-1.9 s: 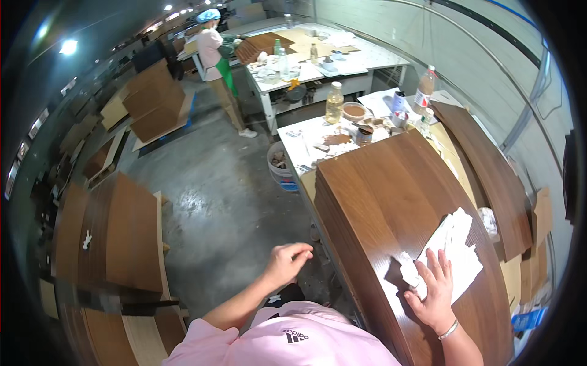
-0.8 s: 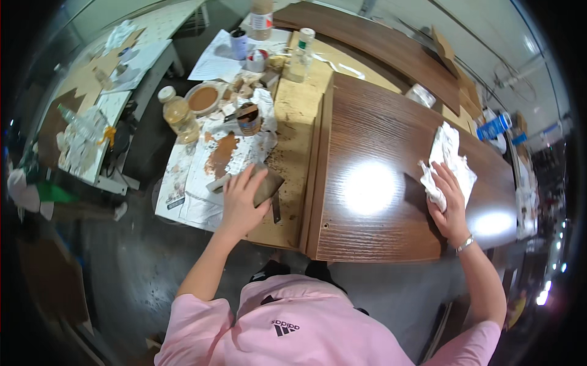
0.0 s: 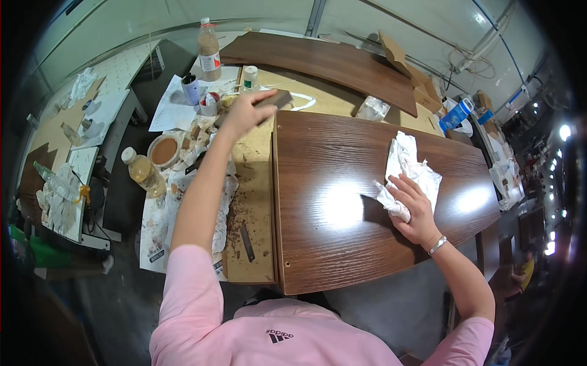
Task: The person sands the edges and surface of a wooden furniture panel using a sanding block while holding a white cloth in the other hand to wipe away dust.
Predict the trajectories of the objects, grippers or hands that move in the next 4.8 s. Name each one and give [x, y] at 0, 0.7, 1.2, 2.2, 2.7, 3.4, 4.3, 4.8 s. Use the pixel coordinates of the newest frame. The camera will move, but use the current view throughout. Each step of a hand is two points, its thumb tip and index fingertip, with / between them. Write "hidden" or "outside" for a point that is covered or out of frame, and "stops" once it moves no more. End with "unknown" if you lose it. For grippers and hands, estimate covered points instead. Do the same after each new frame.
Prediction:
white cloth: [409, 176] [407, 175] [366, 216] [350, 231] [357, 227] [406, 159] [403, 156] [399, 153]
brown sanding block: [273, 100] [286, 244] [304, 259] [314, 106] [322, 114] [438, 133] [482, 169] [485, 210]
left hand: [274, 113]/[275, 96] [280, 268]/[284, 236] [283, 288]/[307, 261] [352, 277]/[367, 236] [341, 280]/[360, 240] [401, 187]/[404, 159] [400, 177]/[402, 155] [396, 167]/[400, 147]
right hand: [394, 217]/[389, 191] [394, 209]/[389, 185] [337, 289]/[328, 222] [305, 120]/[309, 104] [315, 130]/[319, 115] [436, 144]/[434, 130] [479, 165]/[479, 169] [478, 220]/[486, 205]

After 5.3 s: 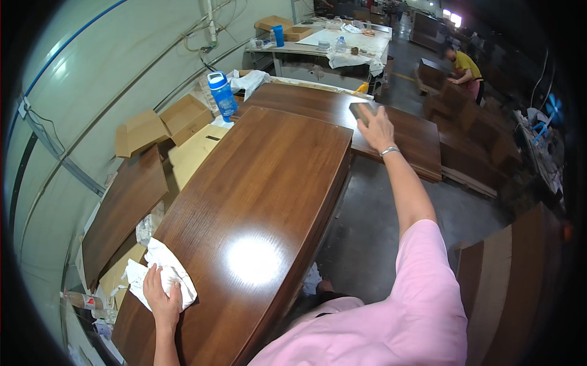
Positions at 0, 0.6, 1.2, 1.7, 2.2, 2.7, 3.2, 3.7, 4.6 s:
white cloth: [163, 274] [162, 270] [151, 287] [120, 314] [127, 311] outside [149, 342] [148, 340] [156, 352]
brown sanding block: [363, 113] [252, 320] [221, 351] [254, 282] outside outside [161, 363] outside outside
left hand: [173, 288]/[158, 270] [176, 278]/[160, 263] [160, 295]/[147, 282] [123, 317]/[116, 315] [132, 311]/[124, 305] outside [167, 365]/[152, 359] outside outside
right hand: [357, 124]/[358, 106] [264, 337]/[239, 323] [237, 364]/[205, 353] [260, 299]/[245, 278] outside outside [157, 349]/[145, 332] [154, 348]/[145, 331] [172, 361]/[156, 346]

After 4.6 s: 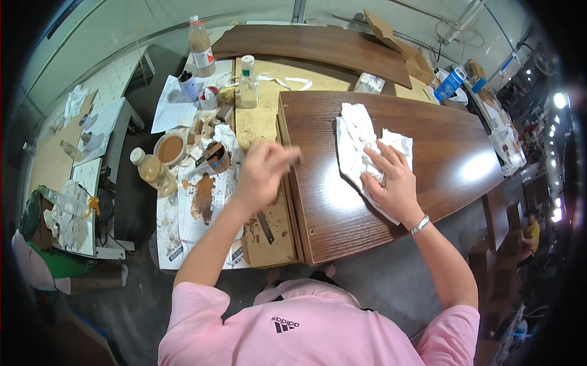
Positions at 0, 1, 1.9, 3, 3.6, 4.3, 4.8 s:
white cloth: [370, 156] [343, 106] [393, 176] [262, 195] [286, 95] [278, 211] [254, 219]
small stained sanding strip: [293, 157] [306, 272] [375, 247] [434, 194] [436, 193] [291, 90] [370, 95]
left hand: [282, 166]/[298, 154] [292, 282]/[310, 270] [353, 233]/[349, 219] [262, 200]/[253, 180] [300, 88]/[293, 84] [269, 212]/[269, 196] [249, 217]/[248, 205]
right hand: [366, 177]/[369, 152] [327, 105]/[334, 89] [376, 264]/[359, 233] [429, 199]/[428, 194] [433, 198]/[432, 192] [293, 95]/[301, 98] [372, 99]/[376, 100]

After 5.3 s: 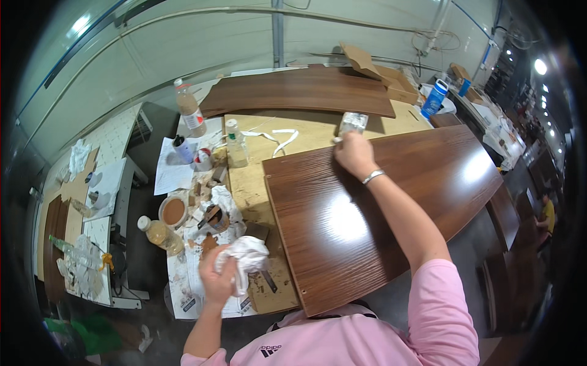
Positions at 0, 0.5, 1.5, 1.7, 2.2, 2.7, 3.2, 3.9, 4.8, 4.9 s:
white cloth: [244, 257] [344, 169] [345, 157] [343, 157] [338, 159] [327, 160] [316, 160] [410, 138] [460, 157] [459, 155]
small stained sanding strip: [338, 140] [375, 133] [461, 126] [459, 123] [461, 128] [492, 174] [497, 190] [487, 209] [494, 166] [479, 153]
left hand: [232, 260]/[229, 249] [354, 167]/[349, 150] [355, 169]/[352, 151] [353, 170]/[350, 152] [349, 170]/[345, 152] [338, 166]/[335, 150] [328, 160]/[327, 146] [419, 149]/[418, 137] [460, 175]/[464, 162] [460, 176]/[463, 163]
right hand: [341, 145]/[344, 146] [380, 139]/[380, 139] [460, 125]/[463, 127] [459, 122]/[460, 126] [460, 128]/[460, 129] [494, 177]/[491, 172] [497, 192]/[498, 186] [485, 213]/[489, 204] [496, 171]/[495, 165] [480, 154]/[478, 150]

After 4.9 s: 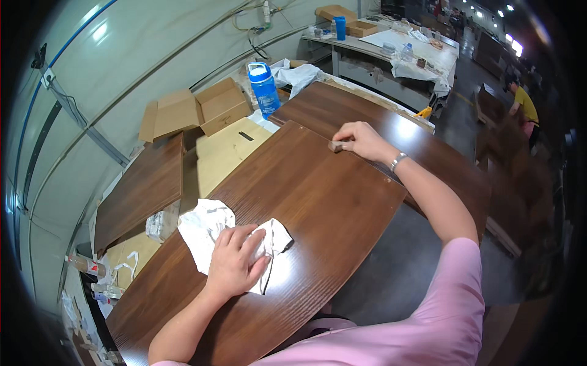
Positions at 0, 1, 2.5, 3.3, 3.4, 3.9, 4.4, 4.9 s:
white cloth: [231, 238] [230, 241] [216, 244] stops
small stained sanding strip: [338, 145] [383, 173] [235, 292] outside [146, 362] [139, 353] [146, 355] [148, 361]
left hand: [263, 259]/[260, 234] [261, 257]/[259, 234] [221, 302]/[241, 298] outside outside/[145, 364] [148, 357]/[144, 352] [151, 360]/[149, 358] [146, 360]/[145, 357]
right hand: [342, 147]/[335, 141] [391, 174]/[380, 168] [243, 307]/[228, 275] [165, 350]/[150, 345] stops

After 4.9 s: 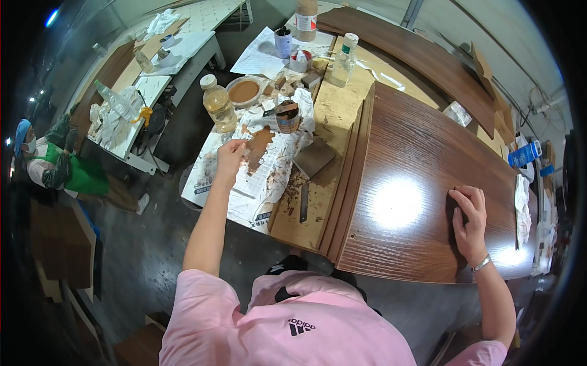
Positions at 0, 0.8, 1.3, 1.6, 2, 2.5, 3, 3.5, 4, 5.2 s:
white cloth: [523, 209] [523, 209] [520, 215] [497, 201] [495, 202] [497, 202] [496, 196] [508, 176] [517, 237] [504, 244]
small stained sanding strip: [245, 149] [459, 188] [534, 246] [538, 227] [530, 197] [528, 220] [528, 250] [519, 293] [505, 318] [529, 259]
left hand: [244, 146]/[247, 142] [449, 179]/[446, 188] [510, 219]/[513, 210] [512, 230]/[519, 212] [511, 230]/[514, 213] [512, 229]/[515, 212] [512, 222]/[517, 209] [526, 198]/[527, 185] [540, 231]/[540, 224] [518, 258]/[522, 250]
right hand: [460, 212]/[455, 195] [460, 209]/[457, 182] [531, 252]/[535, 242] [537, 234]/[538, 226] [531, 202]/[531, 196] [528, 226]/[528, 219] [527, 256]/[529, 249] [517, 297]/[521, 289] [502, 321]/[507, 316] [528, 264]/[528, 259]

